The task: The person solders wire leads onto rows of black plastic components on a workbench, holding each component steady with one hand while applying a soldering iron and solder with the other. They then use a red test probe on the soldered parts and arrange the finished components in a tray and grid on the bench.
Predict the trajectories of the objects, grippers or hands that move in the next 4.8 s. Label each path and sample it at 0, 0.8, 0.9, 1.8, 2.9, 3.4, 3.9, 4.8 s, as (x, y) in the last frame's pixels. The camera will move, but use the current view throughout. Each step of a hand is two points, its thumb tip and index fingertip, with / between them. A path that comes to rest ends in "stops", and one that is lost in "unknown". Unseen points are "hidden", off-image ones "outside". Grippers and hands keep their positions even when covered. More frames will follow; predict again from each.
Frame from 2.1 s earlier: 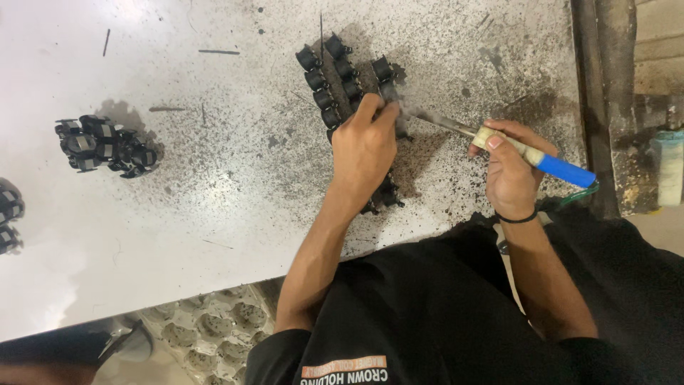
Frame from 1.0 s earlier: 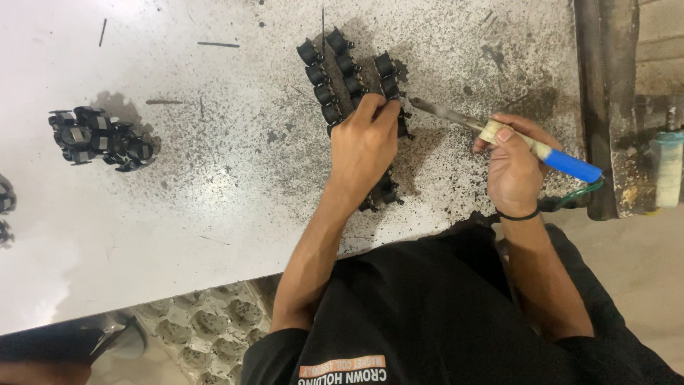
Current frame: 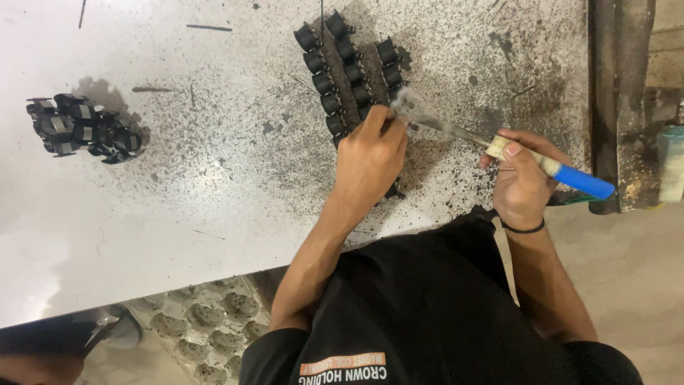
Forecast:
soldering iron with blue handle: (513, 152) (518, 161) (520, 158) (566, 148) (533, 195) (546, 169) (539, 169) (541, 136)
thin solder wire: (404, 114) (408, 116) (409, 115) (395, 118) hidden (414, 105) (413, 97) (410, 82)
left hand: (402, 129)/(405, 118) (400, 126)/(405, 115) (399, 127)/(405, 116) (389, 131)/(390, 117) (407, 148)/(417, 123) (394, 126)/(407, 101) (411, 131)/(422, 108) (389, 101)/(400, 78)
right hand: (516, 146)/(510, 137) (518, 155)/(517, 142) (518, 154)/(518, 141) (567, 150)/(561, 134) (507, 178)/(524, 166) (535, 156)/(556, 143) (506, 148)/(521, 134) (519, 122)/(532, 111)

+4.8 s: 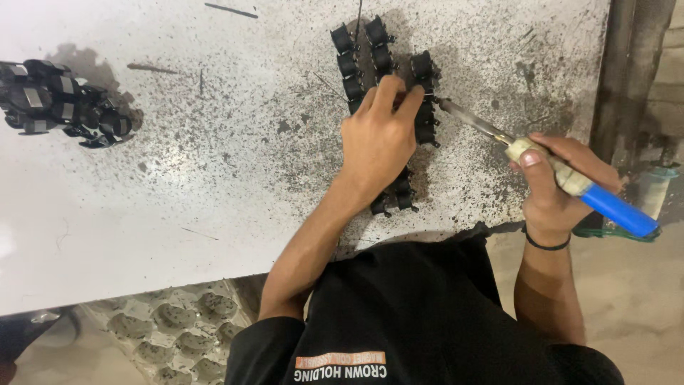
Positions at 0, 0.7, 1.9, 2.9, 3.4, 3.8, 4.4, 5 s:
soldering iron with blue handle: (546, 164) (535, 174) (552, 132) (522, 80) (518, 75) (524, 109) (521, 109) (524, 135)
thin solder wire: (427, 95) hidden hidden (395, 38) (389, 52) (384, 63) (401, 63) (385, 82)
left hand: (403, 111)/(419, 90) (414, 116)/(427, 94) (416, 93)/(428, 72) (373, 61)/(384, 37) (380, 52)/(389, 31) (362, 83)/(373, 57) (381, 82)/(391, 63) (366, 103)/(374, 79)
right hand: (528, 148)/(539, 139) (504, 152)/(526, 138) (521, 114)/(535, 99) (493, 70)/(505, 55) (483, 62)/(494, 47) (495, 91)/(505, 82) (489, 94)/(504, 81) (500, 120)/(514, 104)

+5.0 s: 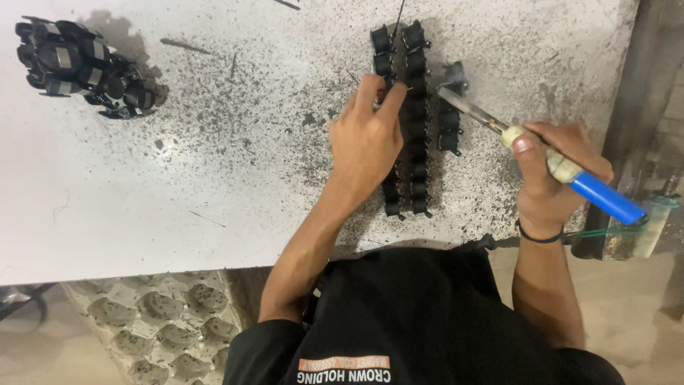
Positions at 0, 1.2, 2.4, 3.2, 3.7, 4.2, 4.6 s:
soldering iron with blue handle: (541, 153) (538, 189) (534, 201) (512, 218) (527, 233) (513, 238) (534, 238)
thin solder wire: (409, 89) (411, 115) (411, 127) (412, 146) (413, 157) (413, 162) (414, 167)
left hand: (387, 107)/(399, 84) (394, 131)/(403, 110) (392, 146)/(402, 123) (413, 155)/(424, 135) (398, 170)/(406, 153) (411, 176)/(421, 156) (397, 182)/(404, 164)
right hand: (519, 136)/(532, 123) (521, 174)/(529, 160) (515, 186)/(527, 174) (486, 196)/(501, 184) (505, 214)/(516, 205) (485, 216)/(500, 205) (514, 219)/(520, 208)

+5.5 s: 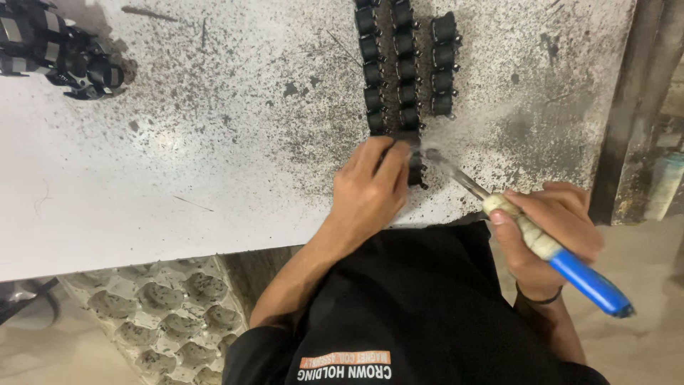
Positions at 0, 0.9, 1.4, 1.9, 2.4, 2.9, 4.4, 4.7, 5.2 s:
soldering iron with blue handle: (524, 229) (510, 252) (524, 259) (513, 265) (523, 269) (498, 267) (509, 241) (504, 237) (484, 253)
thin solder wire: (414, 149) (409, 167) (407, 177) (400, 183) (393, 188) (387, 193) (392, 173) (397, 172) (395, 161)
left hand: (400, 160)/(405, 144) (407, 182)/(418, 166) (389, 186)/(398, 168) (406, 196)/(419, 180) (395, 200)/(407, 179) (371, 206)/(381, 191) (375, 189)/(382, 169) (384, 185)/(389, 168) (377, 183)/(382, 166)
right hand: (490, 209)/(509, 191) (481, 231)/(498, 219) (503, 243)/(515, 231) (491, 251)/(504, 234) (497, 250)/(511, 236) (476, 258)/(489, 238) (490, 233)/(503, 214) (478, 227)/(491, 210) (459, 237)/(472, 222)

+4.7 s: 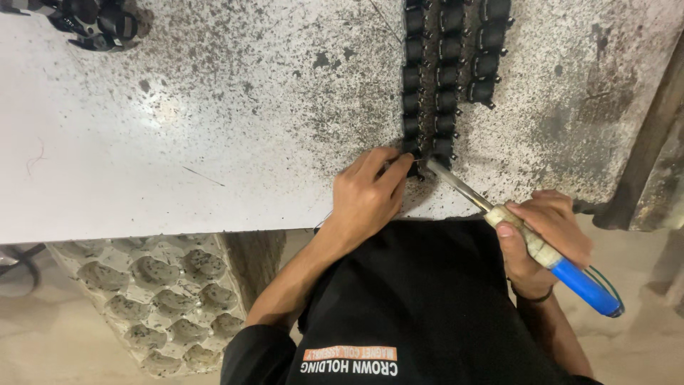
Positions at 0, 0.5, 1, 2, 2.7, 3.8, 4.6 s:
soldering iron with blue handle: (523, 234) (503, 249) (526, 220) (533, 195) (503, 208) (525, 171) (538, 151)
thin solder wire: (417, 160) (416, 149) (414, 136) (401, 117) (423, 113) (418, 94) (418, 37)
left hand: (401, 172)/(409, 155) (395, 170)/(403, 152) (395, 151)/(406, 132) (368, 137)/(387, 111) (410, 133)/(415, 114) (393, 106)/(407, 88) (378, 70)/(399, 41)
right hand: (498, 222)/(511, 207) (477, 231)/(492, 217) (503, 208)/(516, 193) (516, 180)/(529, 165) (477, 190)/(496, 177) (502, 156)/(515, 145) (520, 133)/(533, 121)

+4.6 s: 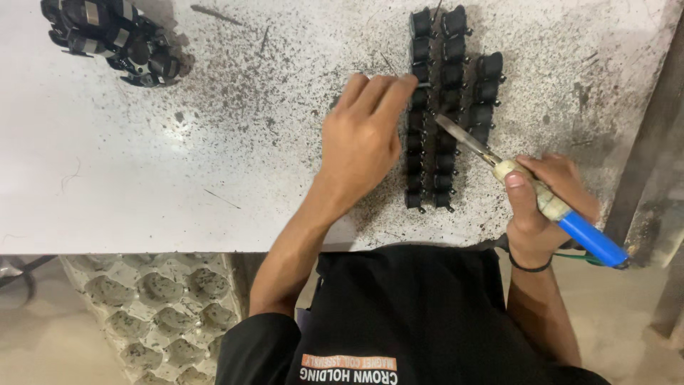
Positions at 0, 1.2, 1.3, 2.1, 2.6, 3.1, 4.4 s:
soldering iron with blue handle: (530, 189) (544, 163) (538, 157) (522, 156) (554, 138) (546, 127) (552, 90)
thin solder wire: (422, 87) (428, 65) (425, 78) (431, 83) (418, 12) (432, 64) (433, 26)
left hand: (387, 112)/(406, 89) (396, 87)/(414, 65) (396, 90)/(416, 66) (414, 101)/(424, 83) (389, 23)/(412, 12) (408, 77)/(422, 60) (407, 34)/(419, 24)
right hand: (514, 173)/(525, 162) (529, 147)/(539, 140) (521, 142)/(530, 135) (493, 134)/(512, 126) (539, 120)/(546, 110) (527, 112)/(533, 102) (533, 77)/(543, 62)

